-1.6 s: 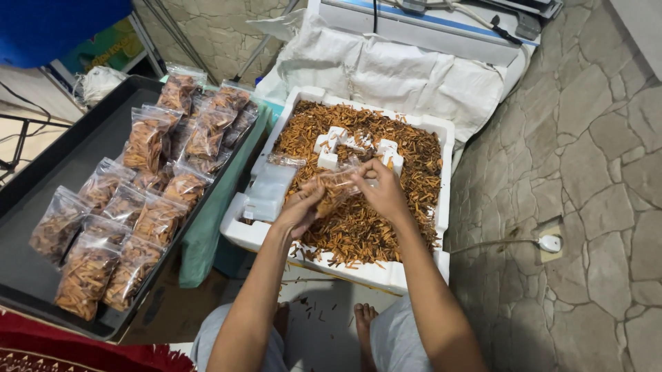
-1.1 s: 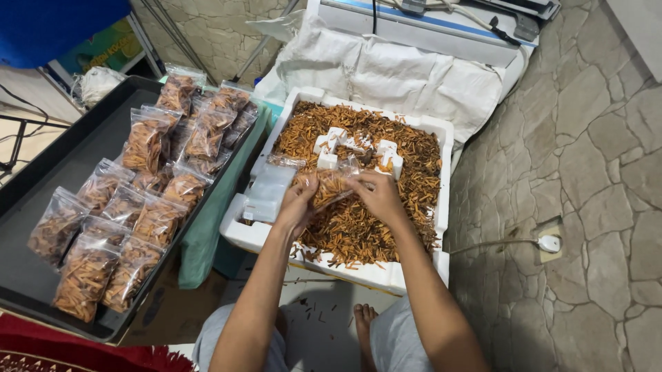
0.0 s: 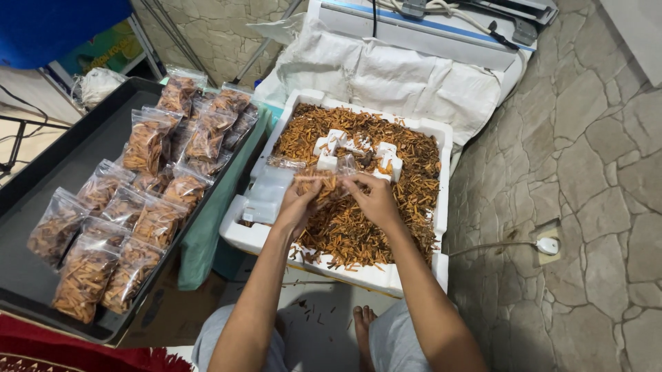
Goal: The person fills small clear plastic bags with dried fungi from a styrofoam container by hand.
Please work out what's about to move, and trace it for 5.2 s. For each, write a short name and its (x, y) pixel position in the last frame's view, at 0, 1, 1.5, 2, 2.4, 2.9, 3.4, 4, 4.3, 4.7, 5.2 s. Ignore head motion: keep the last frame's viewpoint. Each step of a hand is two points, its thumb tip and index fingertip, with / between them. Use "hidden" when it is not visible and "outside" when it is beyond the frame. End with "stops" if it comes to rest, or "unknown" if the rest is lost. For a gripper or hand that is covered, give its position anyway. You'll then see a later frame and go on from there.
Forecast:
small clear zip bag of dried fungi: (324, 190) (324, 199) (324, 199) (326, 198) (326, 201) (325, 202) (326, 204) (324, 203) (324, 202) (326, 205) (331, 210)
left hand: (321, 180)/(316, 176) (316, 178)/(325, 184) (326, 188)/(322, 191) (318, 187)/(319, 189) (323, 192)/(321, 192) (320, 189)/(318, 193) (315, 188)/(322, 189) (310, 186)/(321, 187) (310, 187)/(322, 187) (311, 187)/(326, 191) (342, 237)/(333, 199)
right hand: (347, 182)/(344, 186) (335, 197)/(328, 186) (340, 188)/(336, 186) (335, 191)/(331, 185) (337, 190)/(337, 184) (340, 188)/(338, 185) (333, 194)/(330, 190) (334, 193)/(332, 190) (332, 196)/(331, 193) (333, 196)/(330, 192) (343, 198)/(336, 198)

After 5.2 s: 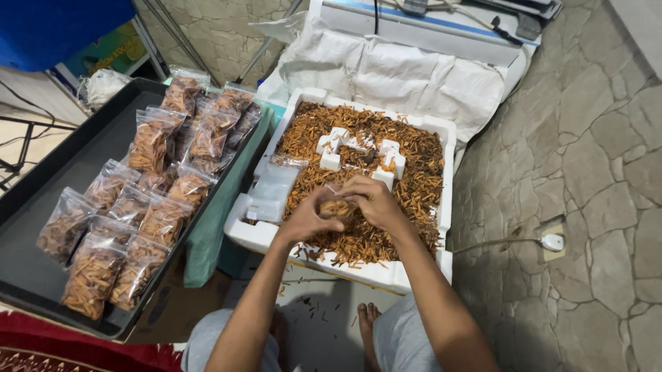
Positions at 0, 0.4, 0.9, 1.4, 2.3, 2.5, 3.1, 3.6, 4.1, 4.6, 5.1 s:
small clear zip bag of dried fungi: (334, 208) (328, 207) (329, 211) (329, 204) (304, 182) (314, 190) (321, 198) stops
left hand: (345, 234)/(336, 196) (337, 211)/(327, 205) (346, 229)/(338, 207) (335, 193)/(334, 184) (322, 179)/(307, 160) (334, 193)/(316, 175) (332, 200)/(323, 178) stops
right hand: (346, 196)/(339, 196) (338, 202)/(336, 202) (342, 214)/(333, 208) (335, 202)/(341, 184) (360, 207)/(358, 204) (351, 218)/(351, 207) (359, 211)/(357, 209) (363, 200)/(358, 198) (360, 221)/(369, 230) (351, 227)/(355, 222) (361, 200)/(361, 199)

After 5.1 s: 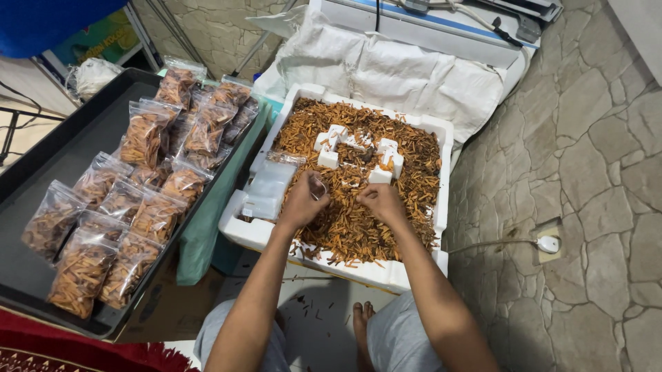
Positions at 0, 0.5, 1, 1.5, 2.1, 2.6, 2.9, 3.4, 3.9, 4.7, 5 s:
small clear zip bag of dried fungi: (317, 194) (317, 194) (318, 195) (319, 194) (318, 194) (319, 195) (318, 194) (319, 195) (319, 195) (321, 197) (329, 201)
left hand: (332, 199)/(320, 178) (331, 199)/(320, 178) (332, 199)/(321, 178) (331, 199)/(320, 178) (331, 201)/(321, 179) (331, 200)/(322, 179) (330, 202)/(320, 180) (330, 201)/(320, 180) (330, 202)/(320, 180) (333, 204)/(325, 182) (340, 211)/(333, 189)
right hand: (359, 198)/(359, 197) (358, 197)/(353, 195) (361, 201)/(357, 201) (358, 214)/(357, 211) (362, 204)/(358, 203) (354, 214)/(353, 208) (360, 209)/(358, 204) (366, 199)/(360, 193) (360, 210)/(357, 212) (347, 203)/(349, 198) (336, 193)/(337, 191)

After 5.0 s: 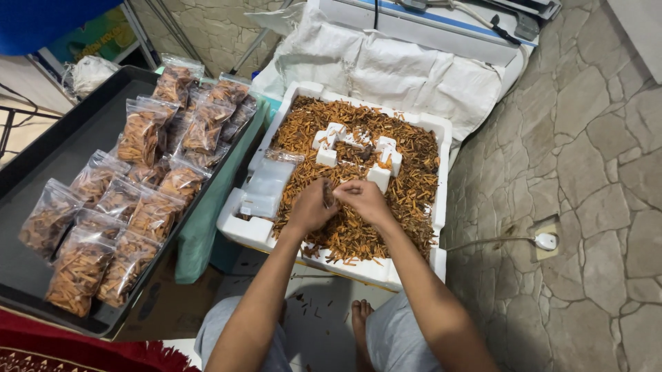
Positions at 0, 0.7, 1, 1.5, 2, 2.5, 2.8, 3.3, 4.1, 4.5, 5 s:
small clear zip bag of dried fungi: (327, 199) (315, 197) (304, 185) (330, 199) (326, 196) (316, 200) (311, 194) (335, 201) (322, 194) (315, 188) (313, 188)
left hand: (338, 210)/(331, 187) (297, 176)/(302, 153) (314, 186)/(311, 162) (339, 209)/(336, 190) (336, 205)/(334, 185) (313, 175)/(311, 160) (335, 198)/(303, 164) (349, 212)/(342, 182) (334, 199)/(324, 177) (326, 189)/(316, 169) (324, 189)/(312, 169)
right hand: (334, 191)/(335, 190) (350, 219)/(351, 214) (348, 210)/(349, 207) (347, 182)/(349, 180) (353, 183)/(350, 185) (349, 201)/(346, 203) (349, 201)/(348, 200) (346, 182)/(345, 182) (339, 215)/(342, 208) (354, 194)/(354, 189) (354, 219)/(358, 224)

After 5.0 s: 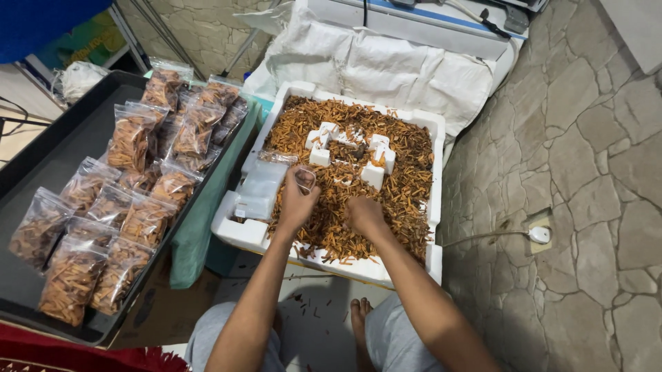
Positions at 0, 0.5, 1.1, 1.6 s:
small clear zip bag of dried fungi: (306, 188) (303, 188) (319, 200) (313, 192)
left hand: (317, 189)/(305, 169) (314, 189)/(303, 169) (331, 206)/(324, 186) (321, 195)/(320, 176)
right hand: (348, 218)/(353, 223) (347, 205)/(348, 201) (338, 184)/(340, 182) (361, 169)/(362, 187)

